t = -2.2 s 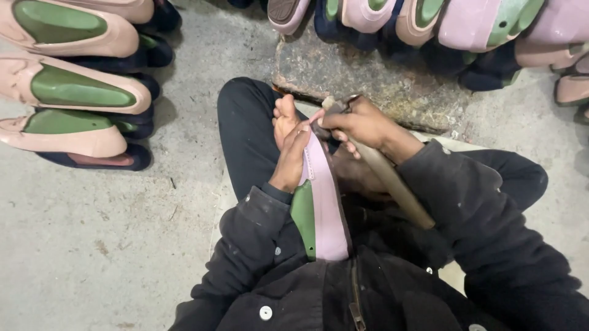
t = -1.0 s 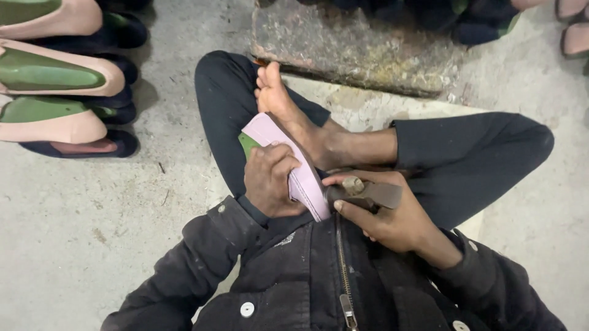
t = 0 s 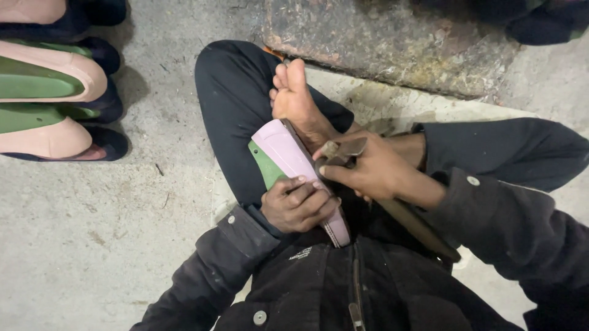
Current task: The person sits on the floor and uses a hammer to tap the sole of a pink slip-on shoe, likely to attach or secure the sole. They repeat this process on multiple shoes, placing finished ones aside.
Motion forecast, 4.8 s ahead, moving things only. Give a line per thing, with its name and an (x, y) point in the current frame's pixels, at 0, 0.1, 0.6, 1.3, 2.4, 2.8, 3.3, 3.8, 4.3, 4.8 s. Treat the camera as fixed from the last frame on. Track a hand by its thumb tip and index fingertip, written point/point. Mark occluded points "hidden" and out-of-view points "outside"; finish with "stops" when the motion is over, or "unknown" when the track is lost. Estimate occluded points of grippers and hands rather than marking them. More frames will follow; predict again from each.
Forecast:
wooden-handled hammer: (377, 191) (376, 187) (344, 143) (365, 177) (417, 157) (419, 182) (390, 144) (364, 120) stops
pink loafer on green last: (296, 179) (296, 179) (294, 181) (312, 196) (336, 203) (349, 232) (267, 200) (281, 194) (258, 99) (277, 143)
left hand: (331, 203)/(334, 198) (321, 205)/(326, 202) (332, 205)/(338, 198) (281, 148)/(271, 137) (376, 218)/(351, 168) (376, 259)/(363, 204) (302, 201)/(276, 152) (334, 322)/(316, 232) (190, 44)/(226, 35) (193, 57)/(237, 17)
right hand: (319, 165)/(326, 170) (313, 156)/(320, 162) (292, 134)/(298, 128) (320, 142)/(332, 165) (387, 200)/(374, 152) (392, 248)/(385, 214) (355, 136)/(369, 95) (310, 207)/(297, 153) (243, 35)/(248, 14) (184, 14)/(234, 58)

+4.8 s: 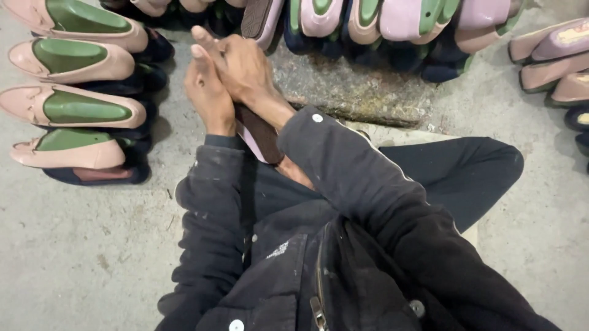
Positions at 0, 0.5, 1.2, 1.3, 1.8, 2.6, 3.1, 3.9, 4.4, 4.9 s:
pink loafer on green last: (250, 124) (224, 90) (230, 95) (229, 95) (239, 80) (245, 120) (148, 161) (30, 145) (55, 141) (76, 141)
left hand: (197, 51)/(226, 49) (205, 50)/(212, 72) (206, 49)/(212, 70) (207, 48)/(212, 70) (216, 48)/(216, 71) (214, 60)/(214, 72) (39, 165)/(86, 136) (34, 158)/(18, 170) (58, 156)/(29, 166) (341, 124)/(339, 95)
right hand: (195, 37)/(225, 75) (230, 89)/(241, 77) (239, 115)/(257, 83) (237, 116)/(256, 83) (245, 100)/(258, 75) (219, 55)/(225, 68) (203, 163)/(196, 158) (66, 160)/(44, 123) (96, 151)/(84, 124) (354, 131)/(346, 113)

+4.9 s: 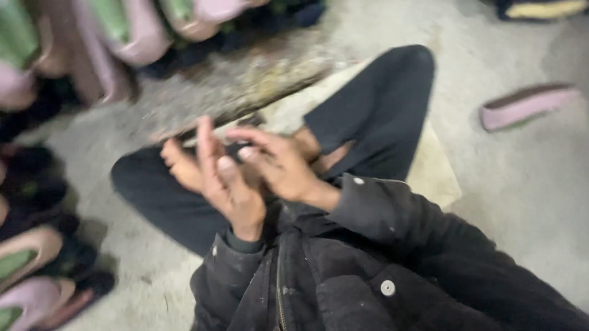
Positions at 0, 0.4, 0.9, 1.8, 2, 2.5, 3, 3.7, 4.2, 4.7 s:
wooden-handled hammer: (250, 122) (250, 122) (250, 122) (250, 122) (250, 122) (250, 122) (280, 156) (313, 207) (304, 209) (278, 192)
pink loafer on green last: (529, 108) (529, 108) (556, 100) (526, 112) (499, 107) (326, 173) (255, 234) (262, 224) stops
left hand: (219, 162)/(204, 129) (472, 81)/(488, 56) (544, 105)/(551, 101) (544, 55)/(525, 76) (525, 67)/(521, 79) (352, 76)/(369, 78) (190, 190)/(203, 183) (201, 186)/(204, 175) (206, 184)/(205, 173) (199, 186)/(202, 177)
right hand: (243, 152)/(230, 136) (482, 89)/(475, 69) (542, 113)/(552, 108) (556, 105)/(561, 96) (507, 111)/(524, 89) (436, 198)/(368, 149) (254, 164)/(233, 114) (295, 229)/(264, 221) (278, 234)/(258, 223) (227, 215)/(214, 206)

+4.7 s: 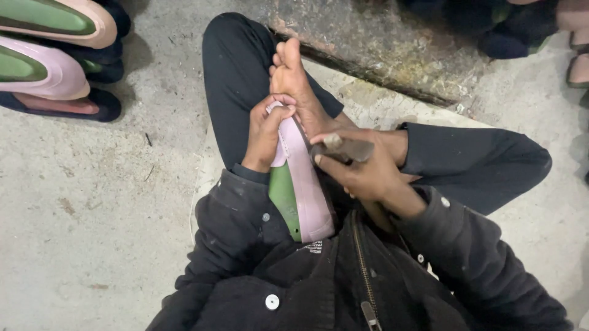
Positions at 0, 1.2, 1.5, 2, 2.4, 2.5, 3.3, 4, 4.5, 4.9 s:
wooden-handled hammer: (359, 175) (430, 157) (420, 190) (384, 184) (353, 131) (344, 125) (273, 42) (334, 156) hidden (482, 183)
pink loafer on green last: (299, 177) (308, 124) (309, 134) (290, 139) (284, 134) (284, 133) (283, 141) (241, 69) (284, 79) (332, 137)
left hand: (293, 109)/(297, 102) (362, 134)/(379, 69) (338, 152)/(313, 127) (320, 175)/(307, 158) (311, 159)/(314, 152) (311, 156)/(313, 150) (302, 178)/(312, 147) (240, 57)/outside (315, 91)/(295, 29) (366, 155)/(349, 120)
right hand: (316, 161)/(311, 144) (362, 123)/(350, 97) (362, 177)/(350, 154) (326, 153)/(321, 142) (298, 101)/(310, 106) (296, 98)/(306, 101) (278, 74)/(291, 59) (303, 25)/(293, 56) (339, 79)/(346, 13) (376, 146)/(383, 114)

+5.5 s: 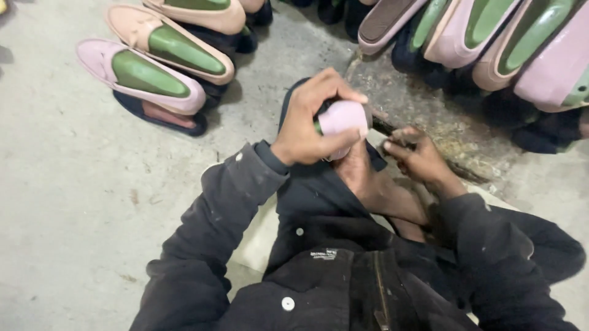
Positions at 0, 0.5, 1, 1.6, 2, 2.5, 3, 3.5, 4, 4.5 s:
wooden-handled hammer: (412, 170) (418, 183) stops
pink loafer on green last: (342, 124) (359, 153) (356, 129) (356, 147) (336, 123) (356, 136) (353, 130) (345, 127) (332, 132) (344, 127)
left hand: (365, 136)/(362, 101) (370, 184)/(384, 134) (365, 54)/(347, 59) (361, 58)/(344, 77) (337, 62)/(339, 79) (372, 66)/(333, 84) (343, 56)/(321, 86) (336, 62)/(332, 83) (324, 98)/(317, 84) (327, 100)/(312, 79)
right hand: (385, 145)/(392, 141) (380, 156)/(339, 159) (365, 62)/(344, 60) (345, 60)/(332, 75) (300, 115)/(318, 78) (317, 154)/(358, 114) (327, 151)/(353, 118) (332, 61)/(328, 79) (326, 132)/(340, 101) (329, 163)/(352, 119)

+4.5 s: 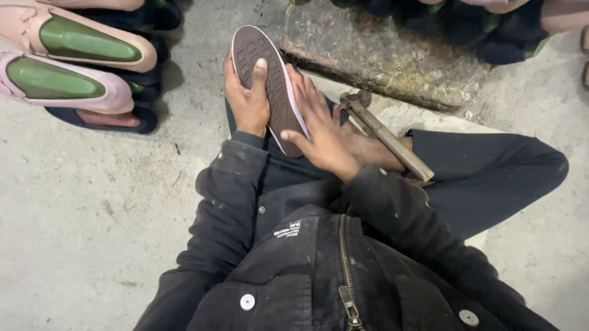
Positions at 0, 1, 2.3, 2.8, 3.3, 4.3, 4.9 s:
wooden-handled hammer: (384, 136) (384, 136) (384, 136) (384, 136) (384, 136) (390, 127) (395, 199)
pink loafer on green last: (270, 90) outside outside outside outside outside hidden
pink loafer on green last: hidden hidden outside outside outside (327, 160) (311, 171)
left hand: (259, 62)/(241, 43) outside (580, 151)/outside (576, 237)/(567, 237) outside (296, 83)/(315, 87) (300, 104)/(307, 110)
right hand: (279, 132)/(292, 78) (123, 14)/outside outside (544, 225)/(564, 266) outside (374, 132)/(372, 88) (367, 188)/(346, 170)

